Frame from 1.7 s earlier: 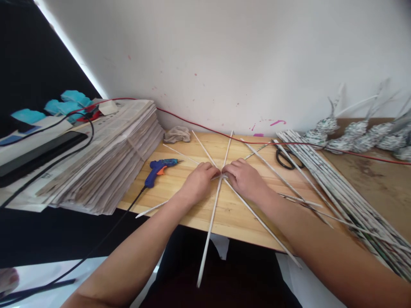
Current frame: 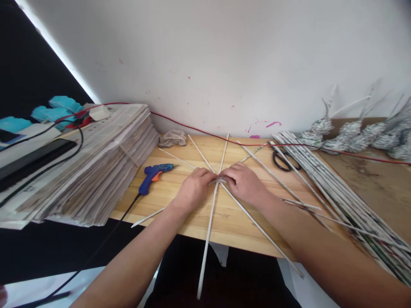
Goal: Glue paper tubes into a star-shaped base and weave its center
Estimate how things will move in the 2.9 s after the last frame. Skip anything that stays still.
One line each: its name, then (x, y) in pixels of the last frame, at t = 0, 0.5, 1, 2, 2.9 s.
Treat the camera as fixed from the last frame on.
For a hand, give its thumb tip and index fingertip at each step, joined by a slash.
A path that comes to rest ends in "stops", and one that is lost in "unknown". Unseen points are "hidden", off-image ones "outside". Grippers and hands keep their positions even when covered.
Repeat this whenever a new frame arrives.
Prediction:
left hand: (210, 180)/(219, 178) (209, 181)/(218, 180) (210, 181)/(219, 174) (209, 180)/(217, 171) (156, 189)/(152, 174)
right hand: (225, 177)/(219, 178) (225, 179)/(219, 180) (233, 172)/(230, 174) (234, 171)/(233, 172) (242, 170)/(233, 168)

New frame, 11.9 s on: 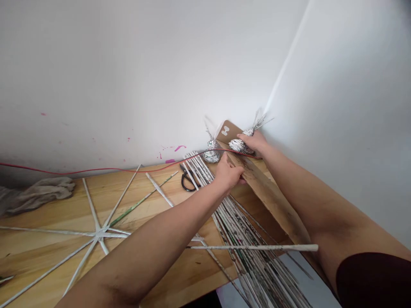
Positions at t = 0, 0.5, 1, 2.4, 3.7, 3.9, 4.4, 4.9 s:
brown cardboard sheet: (266, 192) (262, 199) (252, 209) (210, 225) (193, 229) (191, 236) (204, 240) (142, 290)
bunch of woven paper ornaments: hidden (242, 140) (245, 137) (237, 144) (234, 146) stops
red and black wire: (132, 170) (132, 170) (132, 170) (132, 170) (132, 170) (125, 168) (123, 177) (92, 206)
left hand: (245, 171)/(238, 153) (242, 163)/(240, 152) (230, 163)/(230, 141) (167, 178)/(181, 172) (141, 203)/(149, 200) (137, 208)/(145, 203) (106, 217)/(115, 210) outside

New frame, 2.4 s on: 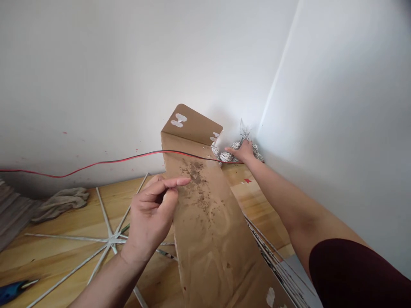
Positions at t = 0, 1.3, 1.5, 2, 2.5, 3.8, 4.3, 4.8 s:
blue hot glue gun: (10, 290) (10, 290) (10, 290) (10, 290) (10, 290) (46, 265) (17, 280) outside
brown cardboard sheet: (212, 227) (197, 232) (196, 238) (207, 242) (152, 289) outside outside outside
red and black wire: (135, 157) (135, 157) (129, 181) (111, 197) (110, 213) stops
left hand: (176, 187)/(187, 181) (153, 209)/(159, 206) (150, 213)/(156, 209) (127, 221)/(133, 215) (3, 285)/(33, 256) outside outside outside
right hand: (224, 149)/(240, 141) (243, 152)/(245, 151) (247, 159)/(246, 161) (240, 184)/(246, 186) (152, 281)/(151, 248) outside/(108, 291) outside/(111, 295) outside

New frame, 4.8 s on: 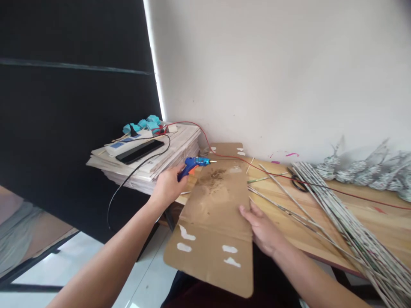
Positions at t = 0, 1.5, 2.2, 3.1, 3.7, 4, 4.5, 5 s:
blue hot glue gun: (192, 163) (194, 174) (197, 174) (203, 168) (199, 168) (200, 168) (194, 175) (194, 177)
brown cardboard sheet: (217, 210) (203, 166) stops
crumpled beige cloth: hidden hidden (225, 132) (228, 145) (228, 141) (227, 148) (218, 153) (214, 153)
left hand: (186, 175)/(186, 164) (189, 177)/(190, 171) (191, 174)/(194, 169) (195, 169)/(198, 164) (193, 170)/(195, 165) (193, 171)/(195, 165) (188, 180)/(189, 173) (191, 184)/(189, 174)
right hand: (240, 205)/(237, 195) (224, 153)/(222, 149) (229, 135)/(228, 133) (229, 145)/(230, 144) (230, 141)/(232, 138) (229, 147)/(232, 146) (218, 150)/(221, 152) (218, 153)/(217, 152)

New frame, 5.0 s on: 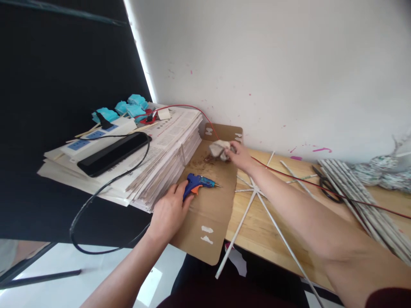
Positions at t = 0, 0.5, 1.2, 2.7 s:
crumpled beige cloth: (220, 149) (221, 158) stops
left hand: (190, 195)/(187, 181) (231, 199)/(237, 189) outside outside
right hand: (225, 150)/(224, 147) (245, 194)/(234, 191) (309, 299)/outside outside

